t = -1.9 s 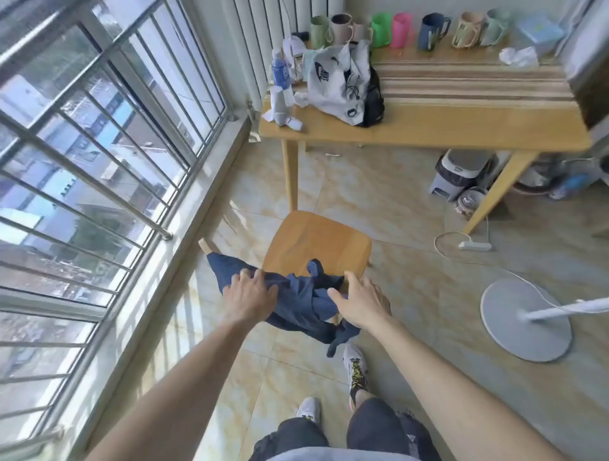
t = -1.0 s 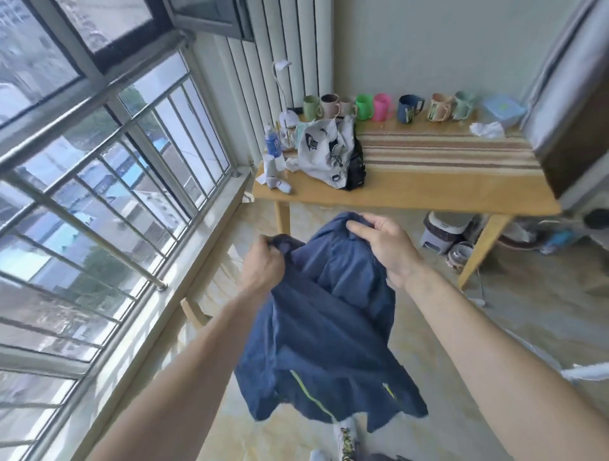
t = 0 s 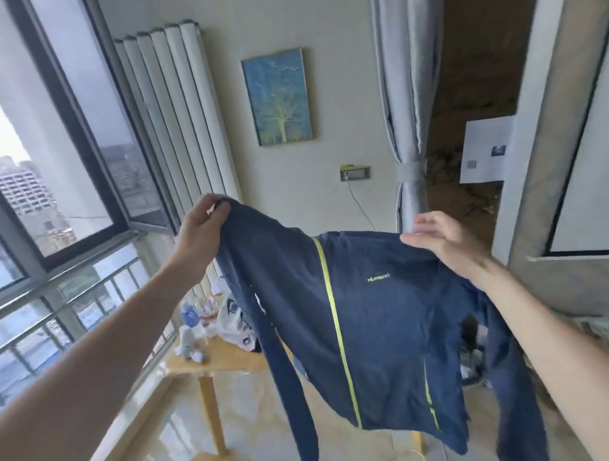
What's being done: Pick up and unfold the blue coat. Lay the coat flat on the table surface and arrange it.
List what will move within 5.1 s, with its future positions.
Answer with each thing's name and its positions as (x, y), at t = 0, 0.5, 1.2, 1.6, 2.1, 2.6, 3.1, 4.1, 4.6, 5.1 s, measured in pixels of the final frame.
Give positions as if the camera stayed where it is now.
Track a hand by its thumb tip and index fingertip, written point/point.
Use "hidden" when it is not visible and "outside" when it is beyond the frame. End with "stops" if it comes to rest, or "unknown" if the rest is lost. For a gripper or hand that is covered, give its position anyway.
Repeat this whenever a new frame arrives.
blue jacket with yellow zippers: (357, 323) (312, 295) (323, 238) (342, 213) (338, 266) (334, 293) (333, 307) (332, 309) (329, 300) (332, 305)
left hand: (225, 204)/(236, 204) (286, 200)/(289, 206) (294, 222)/(281, 221) (287, 239)/(285, 239) (279, 257)/(277, 257) (280, 270)/(279, 270) (313, 294)/(309, 299) (297, 280)/(299, 280) (317, 274)/(318, 274) (315, 285)/(309, 279)
right hand: (401, 238)/(409, 223) (336, 252)/(335, 250) (375, 186)/(375, 182) (375, 182)/(375, 180) (354, 210)/(354, 205) (339, 261)/(337, 254) (354, 281)/(355, 286) (359, 270)/(358, 273) (345, 273)/(344, 277) (349, 283)/(352, 276)

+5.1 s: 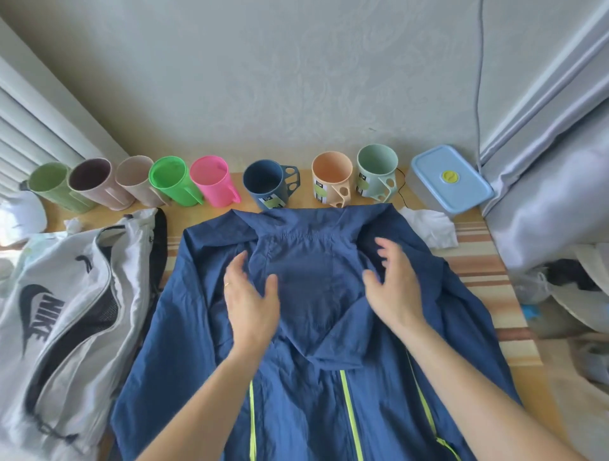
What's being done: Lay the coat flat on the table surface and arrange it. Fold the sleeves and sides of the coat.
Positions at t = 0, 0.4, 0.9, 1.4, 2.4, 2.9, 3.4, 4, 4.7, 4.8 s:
blue jacket with yellow zippers: (319, 356) (331, 368) (329, 379) (322, 371) (359, 381) (328, 378) (329, 380) (320, 380) (346, 360) (346, 360)
left hand: (270, 277)/(252, 253) (333, 328)/(324, 297) (390, 460)/(392, 442) (454, 359)/(457, 327) (309, 252)/(341, 256) (257, 282)/(242, 268) (186, 336)/(170, 320) (201, 295)/(198, 281) (282, 277)/(279, 249) (272, 274)/(261, 248)
right hand: (367, 272)/(375, 241) (358, 306)/(366, 274) (543, 353)/(546, 355) (584, 359)/(588, 346) (392, 346)/(388, 346) (398, 325)/(404, 297) (195, 398)/(225, 379) (331, 311)/(330, 315) (469, 292)/(480, 290) (465, 285)/(488, 277)

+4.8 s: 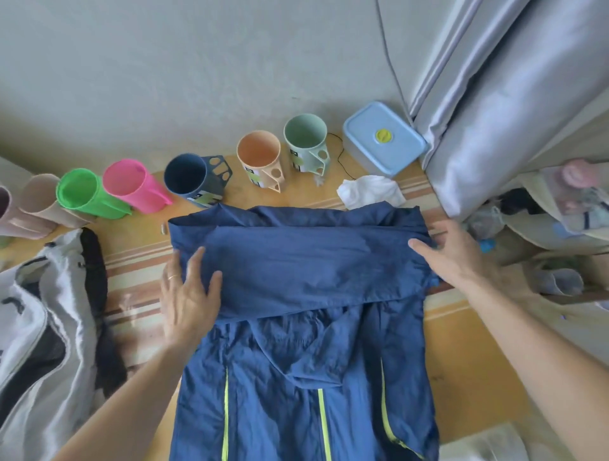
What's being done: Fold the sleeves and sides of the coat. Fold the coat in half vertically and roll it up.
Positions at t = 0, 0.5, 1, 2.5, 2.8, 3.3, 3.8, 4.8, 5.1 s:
blue jacket with yellow zippers: (304, 342) (280, 351) (278, 384) (281, 329) (283, 324) (273, 333) (249, 270) (259, 252) (321, 237)
left hand: (217, 275)/(201, 251) (146, 295)/(122, 274) (222, 429)/(209, 393) (215, 387)/(206, 355) (203, 382)/(188, 351) (153, 431)/(136, 420) (160, 260)/(138, 240) (171, 272)/(174, 263) (396, 265)/(382, 260)
right hand: (407, 246)/(430, 232) (368, 222)/(381, 204) (341, 391)/(342, 347) (351, 343)/(341, 315) (388, 284)/(396, 271) (413, 359)/(429, 337) (319, 224)/(330, 206) (253, 266)/(255, 245) (373, 200)/(367, 226)

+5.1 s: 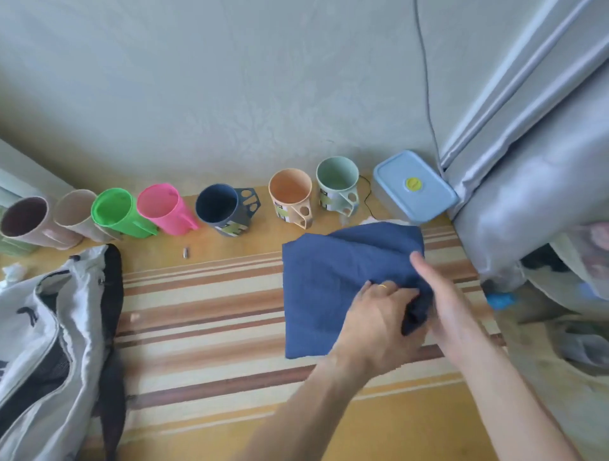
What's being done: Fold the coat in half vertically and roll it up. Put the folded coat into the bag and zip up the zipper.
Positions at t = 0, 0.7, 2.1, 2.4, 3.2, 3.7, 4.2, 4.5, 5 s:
blue jacket with yellow zippers: (350, 287) (354, 300) outside outside outside outside outside outside hidden
light grey Nike bag: (52, 356) (52, 356) (52, 356) (52, 356) (48, 400) (74, 389) (56, 391) (42, 397) (41, 403)
left hand: (427, 325)/(411, 317) (311, 291)/(302, 274) (114, 418)/(112, 369) outside outside outside outside outside outside
right hand: (406, 254)/(396, 278) (334, 302)/(331, 282) (150, 407)/(194, 304) outside/(29, 338) outside (8, 445)/(32, 437) outside outside outside/(8, 347)

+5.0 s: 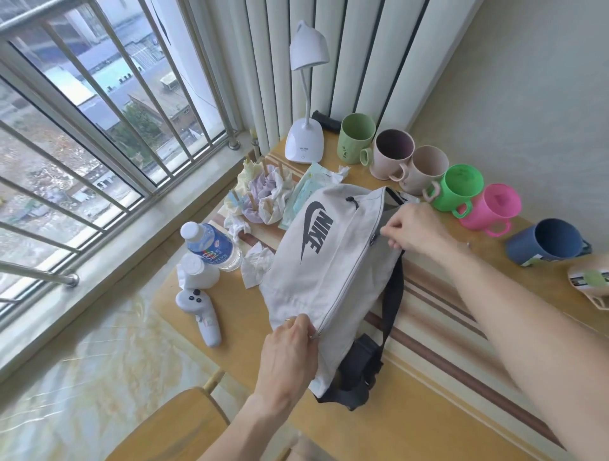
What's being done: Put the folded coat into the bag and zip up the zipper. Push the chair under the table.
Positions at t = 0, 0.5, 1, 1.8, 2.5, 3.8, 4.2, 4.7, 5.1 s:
wooden chair: (173, 432) (173, 432) (173, 432) outside outside outside outside outside outside
left hand: (306, 341)/(309, 341) (303, 340)/(300, 343) outside outside outside outside outside outside outside
right hand: (385, 230)/(390, 246) (413, 207)/(416, 206) outside/(341, 452) outside outside outside outside outside outside

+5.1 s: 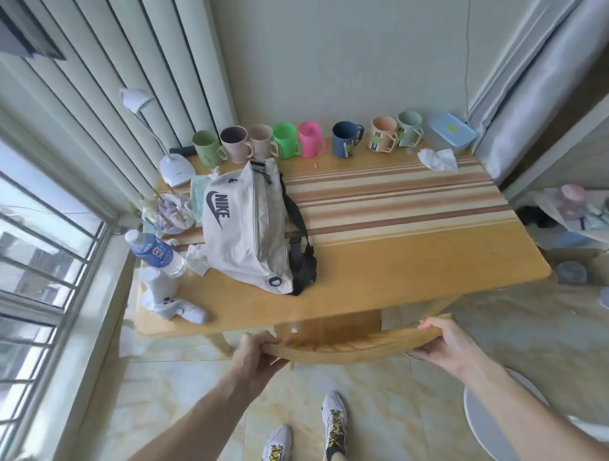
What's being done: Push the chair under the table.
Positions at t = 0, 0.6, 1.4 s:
wooden chair: (338, 337) (345, 327) (357, 334)
left hand: (277, 345)/(271, 339) (286, 329)/(273, 335) (318, 327)/(307, 350)
right hand: (418, 331)/(423, 328) (419, 315)/(426, 314) (398, 311)/(407, 331)

